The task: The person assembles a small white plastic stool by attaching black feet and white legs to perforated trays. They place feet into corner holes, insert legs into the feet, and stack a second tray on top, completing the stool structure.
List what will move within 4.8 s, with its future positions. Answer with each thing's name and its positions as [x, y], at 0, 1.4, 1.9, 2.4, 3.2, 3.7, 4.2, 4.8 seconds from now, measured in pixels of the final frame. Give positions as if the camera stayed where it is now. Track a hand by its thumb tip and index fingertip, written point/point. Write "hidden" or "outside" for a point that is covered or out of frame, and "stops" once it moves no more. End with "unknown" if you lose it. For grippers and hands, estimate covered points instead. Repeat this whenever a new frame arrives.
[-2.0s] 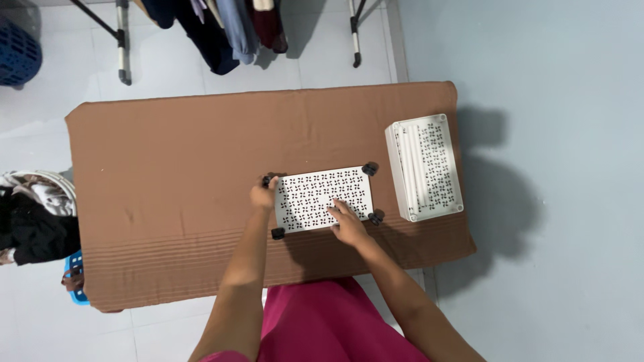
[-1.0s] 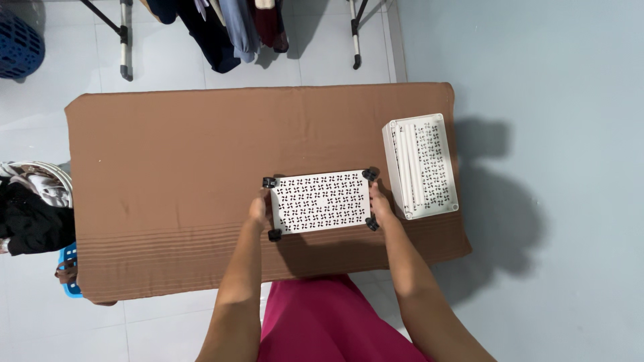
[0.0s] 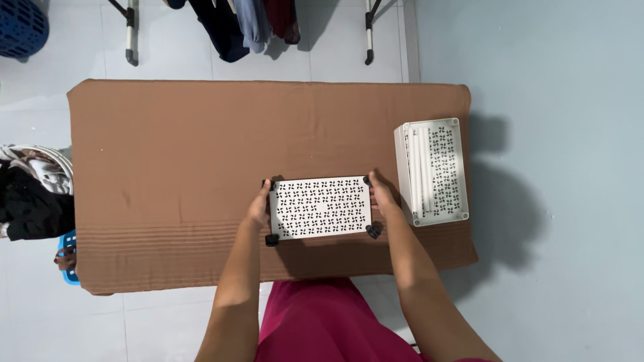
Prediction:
white perforated tray with black feet: [321, 207] [314, 198] [314, 198] [314, 197] [308, 192] [307, 200] stops
white plastic tube leg: hidden hidden hidden hidden hidden [422, 170] [429, 175] [440, 171]
left hand: [267, 179]/[281, 188] [288, 213]/[275, 192] [293, 223]/[271, 191] [292, 224]/[268, 193] [297, 218]/[282, 194] [325, 218]/[312, 194] [352, 225]/[344, 212] [384, 226]/[372, 211]
right hand: [370, 173]/[367, 181] [353, 200]/[358, 190] [333, 180]/[356, 167] [288, 200]/[286, 179] [349, 210]/[354, 212] [417, 204]/[428, 196] [426, 205]/[436, 202] [433, 203]/[437, 198]

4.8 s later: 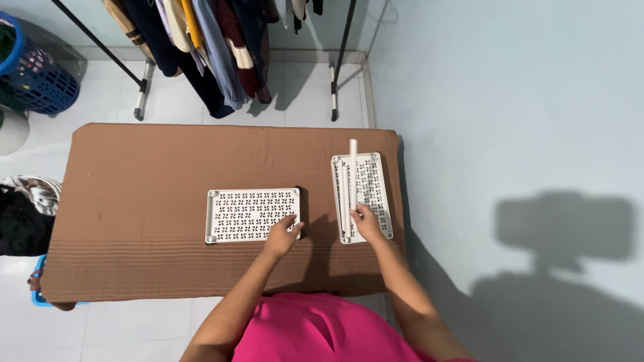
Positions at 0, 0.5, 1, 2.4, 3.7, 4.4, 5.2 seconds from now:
white plastic tube leg: [353, 181] [308, 213] [303, 177] [308, 211] [296, 179] [289, 178] [288, 178]
left hand: [301, 225]/[295, 215] [307, 183]/[306, 192] [250, 199]/[260, 200] [226, 230]/[223, 224] [239, 253]/[247, 230] [250, 245]/[249, 230] [267, 225]/[266, 215]
right hand: [349, 208]/[354, 205] [313, 234]/[316, 227] [283, 212]/[279, 206] [313, 217]/[314, 212] [295, 176]/[300, 172] [279, 163]/[283, 156] [348, 212]/[355, 208]

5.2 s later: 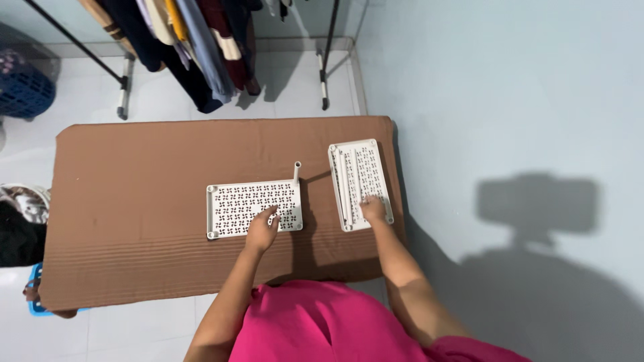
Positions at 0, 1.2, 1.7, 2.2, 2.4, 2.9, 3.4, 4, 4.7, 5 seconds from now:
white plastic tube leg: [358, 178] [308, 195] [280, 216] [212, 206] [192, 209] [179, 209] [149, 213] [153, 182] [220, 228] [236, 230]
left hand: [278, 217]/[275, 207] [323, 196]/[315, 181] [237, 211]/[261, 224] [117, 199]/[135, 214] [109, 198]/[123, 212] [147, 192]/[147, 199] [87, 188]/[94, 189] [166, 210]/[175, 211] [207, 247]/[198, 247] [214, 254]/[204, 255]
right hand: [357, 199]/[363, 195] [323, 217]/[324, 212] [290, 216]/[290, 212] [285, 186]/[274, 185] [267, 187]/[248, 193] [207, 218]/[186, 208] [197, 229]/[193, 222] [188, 221]/[190, 212] [248, 179]/[253, 211] [301, 168]/[298, 199]

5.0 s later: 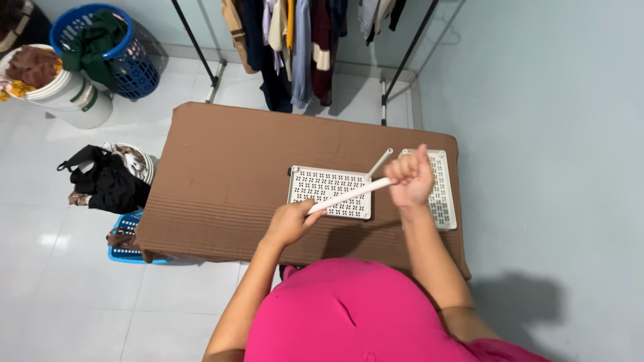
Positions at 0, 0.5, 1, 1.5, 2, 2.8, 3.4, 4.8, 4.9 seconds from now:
white plastic tube leg: [351, 194] [329, 213] [339, 188] [325, 178] [320, 175] [302, 170] [295, 163] [298, 156] [298, 156]
left hand: [323, 213]/[311, 214] [309, 216]/[303, 211] [289, 196]/[279, 202] [286, 204]/[285, 204] [294, 204]/[291, 192] [299, 216]/[297, 209] [291, 213]/[291, 206] [355, 217]/[350, 211] [355, 218]/[349, 212]
right hand: [428, 147]/[417, 175] [351, 218]/[344, 210] [357, 192]/[355, 185] [331, 182]/[333, 176] [322, 171]/[323, 167] [296, 156]/[296, 156] [289, 136]/[291, 131] [416, 210]/[418, 214] [415, 211]/[418, 214]

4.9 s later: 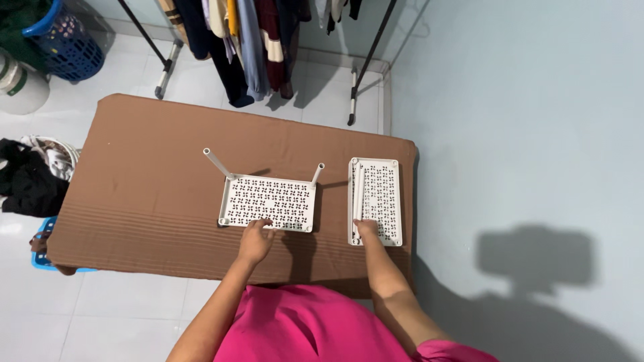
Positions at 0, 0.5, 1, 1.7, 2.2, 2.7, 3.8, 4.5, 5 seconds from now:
white plastic tube leg: [360, 194] [346, 186] [287, 213] [275, 202] [262, 182] [277, 177] [319, 223] [316, 217] [309, 217]
left hand: [274, 230]/[270, 223] [315, 227]/[306, 210] [291, 201]/[291, 217] [235, 220]/[236, 227] [239, 221]/[236, 227] [227, 215]/[230, 210] [221, 221]/[224, 211] [223, 228]/[226, 212] [225, 227]/[228, 212]
right hand: [351, 217]/[355, 220] [342, 216]/[346, 210] [298, 227]/[299, 221] [302, 174]/[300, 169] [247, 176]/[240, 183] [272, 205]/[279, 193] [327, 220]/[325, 221] [326, 213]/[328, 214] [307, 213]/[309, 215]

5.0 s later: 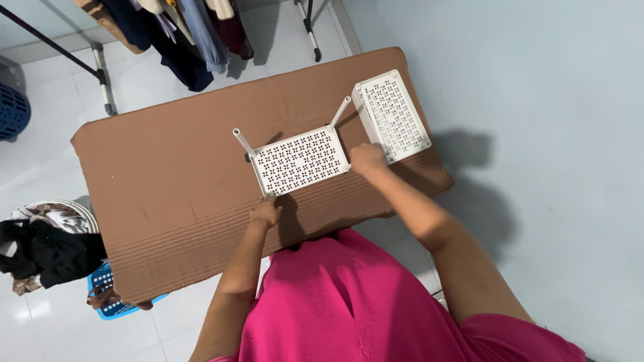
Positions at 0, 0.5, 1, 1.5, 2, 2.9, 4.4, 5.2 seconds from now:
white plastic tube leg: [355, 164] [349, 164] [348, 164] [368, 159] stops
white plastic tube leg: hidden hidden hidden [377, 122] [377, 122] [385, 113] [299, 176] [298, 185]
left hand: [281, 208]/[275, 194] [283, 207]/[275, 194] [284, 206]/[276, 193] [332, 182]/[327, 173] [350, 185]/[345, 180] [355, 164]/[349, 158] [236, 163]/[244, 166] [227, 206]/[228, 208]
right hand: [357, 159]/[359, 160] [350, 157]/[350, 157] [344, 154]/[345, 150] [399, 135]/[402, 132] [393, 137]/[393, 137] [395, 138]/[398, 137] [322, 185]/[313, 173] [313, 185]/[312, 181]

